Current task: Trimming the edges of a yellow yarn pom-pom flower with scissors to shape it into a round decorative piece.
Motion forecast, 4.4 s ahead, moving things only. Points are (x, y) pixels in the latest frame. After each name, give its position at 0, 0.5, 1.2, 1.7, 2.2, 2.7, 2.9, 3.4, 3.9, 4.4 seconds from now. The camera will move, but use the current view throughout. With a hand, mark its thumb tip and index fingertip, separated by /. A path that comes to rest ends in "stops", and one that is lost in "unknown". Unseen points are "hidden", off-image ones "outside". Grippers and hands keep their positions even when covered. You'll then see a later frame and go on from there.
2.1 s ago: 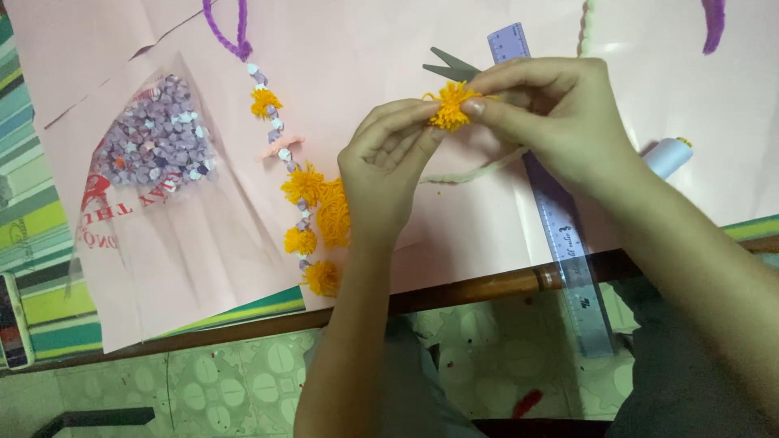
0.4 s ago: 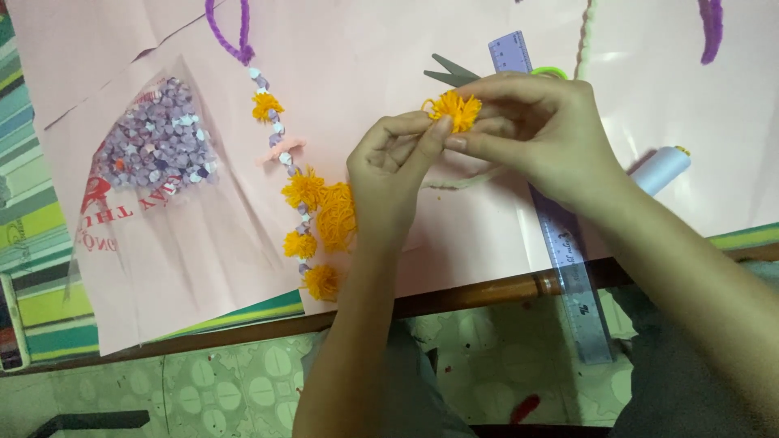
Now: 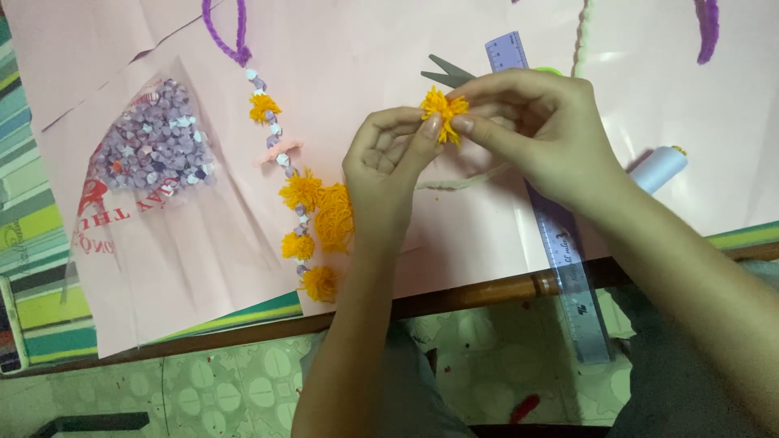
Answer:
yellow yarn pom-pom: (444, 113) (446, 115) (442, 116) (463, 114) (457, 117) (457, 117) (454, 117) (431, 120) (379, 199) (389, 176)
left hand: (431, 130)/(422, 117) (416, 123)/(412, 107) (443, 140)/(428, 115) (458, 151)/(444, 110) (453, 141)/(440, 95) (449, 138)/(443, 106) (439, 136)/(436, 111) (405, 134)/(404, 111) (285, 105)/(296, 80) (417, 200)/(403, 143)
right hand: (466, 130)/(457, 94) (471, 121)/(464, 100) (473, 119)/(467, 97) (465, 137)/(459, 94) (470, 141)/(466, 97) (470, 142)/(464, 93) (466, 138)/(458, 105) (478, 118)/(480, 99) (546, 140)/(553, 124) (538, 144)/(542, 127)

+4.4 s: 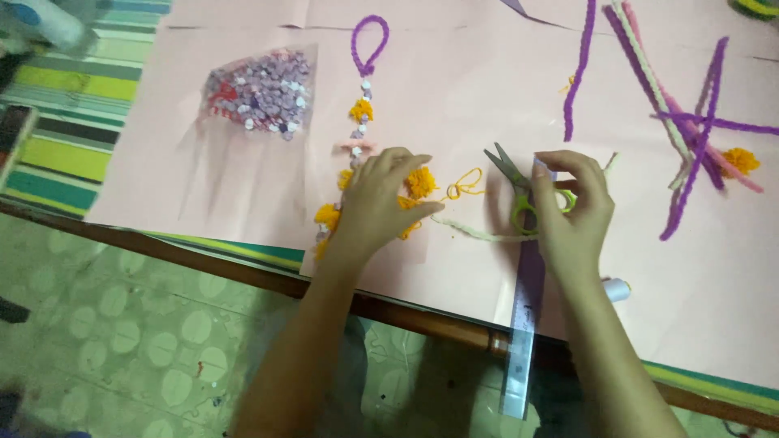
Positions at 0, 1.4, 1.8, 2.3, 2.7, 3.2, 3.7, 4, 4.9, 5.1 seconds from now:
yellow yarn pom-pom: (419, 183) (464, 109) (469, 115) (460, 123) (458, 117) (452, 123) (460, 120) (460, 119) (457, 126) (450, 123)
left hand: (434, 206)/(429, 160) (443, 124)/(439, 91) (456, 135)/(452, 105) (454, 133)/(451, 112) (430, 122)/(437, 104) (462, 140)/(446, 106) (442, 136)/(442, 106) (439, 137)/(437, 111) (456, 153)/(447, 113) (450, 147)/(440, 105)
right hand: (534, 168)/(538, 157) (479, 114)/(466, 101) (486, 107)/(469, 110) (482, 115)/(469, 105) (475, 132)/(472, 100) (476, 134)/(478, 116) (477, 130)/(476, 110) (471, 142)/(481, 87) (491, 114)/(483, 111) (492, 115)/(489, 94)

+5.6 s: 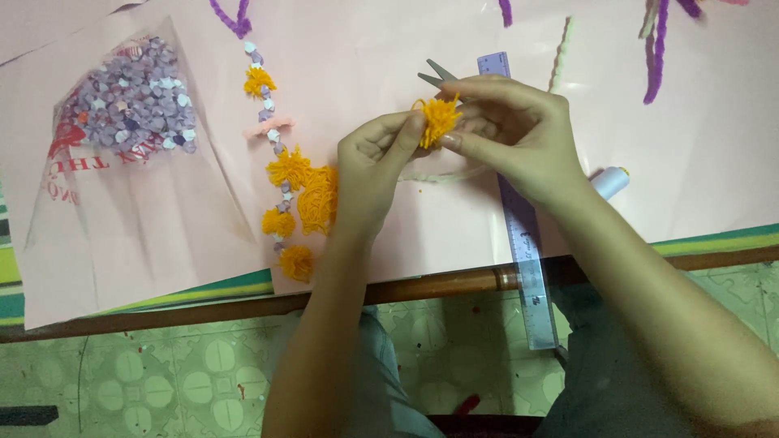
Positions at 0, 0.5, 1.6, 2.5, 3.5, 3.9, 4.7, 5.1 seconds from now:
yellow yarn pom-pom: (436, 119) (435, 115) (436, 116) (438, 118) (346, 109) (321, 106) (368, 126) (355, 149)
left hand: (418, 124)/(428, 116) (432, 136)/(426, 101) (404, 128)/(416, 111) (422, 122)/(423, 106) (273, 122)/(328, 60) (239, 138)/(301, 59) (298, 107)/(354, 67) (327, 99)/(347, 150)
right hand: (448, 143)/(447, 94) (461, 112)/(453, 96) (447, 141)/(449, 83) (452, 118)/(454, 81) (565, 84)/(517, 2) (576, 79)/outside (465, 101)/(468, 31) (447, 124)/(436, 83)

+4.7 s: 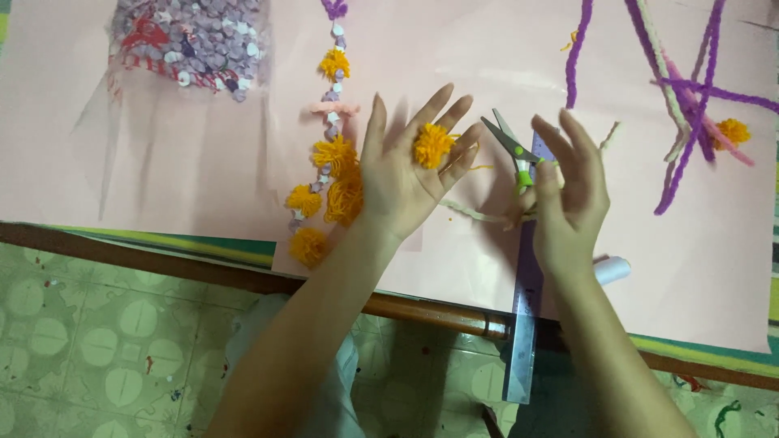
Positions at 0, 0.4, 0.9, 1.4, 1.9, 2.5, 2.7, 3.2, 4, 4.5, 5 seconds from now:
yellow yarn pom-pom: (432, 145) (416, 159) (432, 146) (439, 142) (418, 154) (435, 143) (448, 147) (499, 149) (546, 127) (553, 133) (552, 135)
pom-pom and star garland with purple loop: (332, 155) (332, 155) (332, 155) (332, 155) (332, 155) (332, 155) (332, 155) (332, 155) (332, 155) (342, 136) (374, 90)
loose bundle of yellow yarn: (347, 196) (347, 196) (347, 196) (347, 196) (347, 196) (347, 196) (347, 196) (347, 196) (347, 196) (347, 196) (393, 121)
left hand: (380, 99)/(443, 92) (412, 106)/(410, 157) (375, 101)/(440, 108) (400, 101)/(447, 86) (408, 101)/(418, 149) (368, 99)/(446, 89) (386, 101)/(458, 94) (437, 106)/(484, 86) (478, 135)/(491, 111) (341, 157)/(337, 116) (315, 86)/(352, 70)
right hand: (547, 161)/(571, 112) (523, 173)/(528, 137) (521, 171)/(515, 148) (511, 173)/(515, 142) (513, 172)/(512, 152) (513, 170)/(511, 149) (482, 182)/(502, 143) (513, 164)/(519, 142) (560, 150)/(548, 130) (569, 154)/(553, 128) (573, 152)/(554, 133)

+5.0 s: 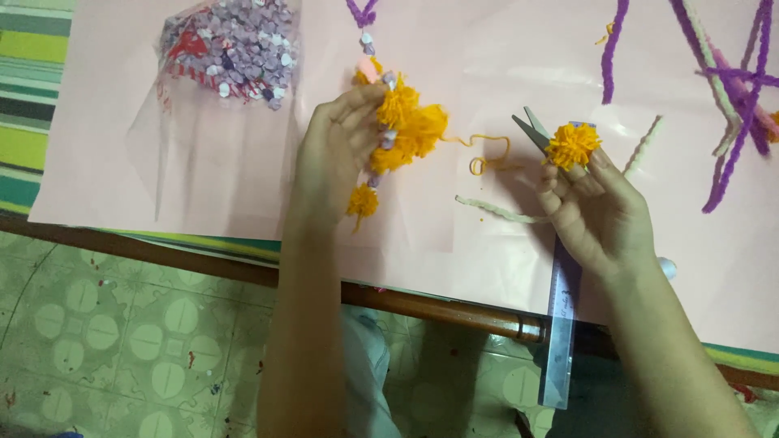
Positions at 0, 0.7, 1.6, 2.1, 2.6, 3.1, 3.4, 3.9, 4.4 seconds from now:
yellow yarn pom-pom: (572, 145) (569, 150) (569, 159) (568, 167) (556, 210) (542, 217) (505, 241) (515, 238) (525, 234)
pom-pom and star garland with purple loop: (396, 107) (387, 86) (384, 81) (385, 78) (379, 83) (397, 100) (469, 132) (456, 125) (450, 157)
loose bundle of yellow yarn: (414, 135) (424, 131) (424, 131) (427, 122) (426, 123) (432, 129) (406, 125) hidden hidden
left hand: (342, 105)/(376, 90) (342, 95)/(365, 48) (337, 92)/(356, 43) (336, 89)/(354, 46) (330, 90)/(354, 53) (348, 100)/(381, 84) (420, 116)/(465, 97) (405, 115)/(438, 100) (437, 147)/(451, 88)
right hand: (595, 162)/(575, 144) (590, 163)/(569, 146) (597, 157)/(563, 150) (595, 156)/(566, 144) (582, 156)/(557, 146) (513, 192)/(496, 180) (473, 230)/(453, 203) (474, 236)/(469, 234) (486, 224)/(478, 199)

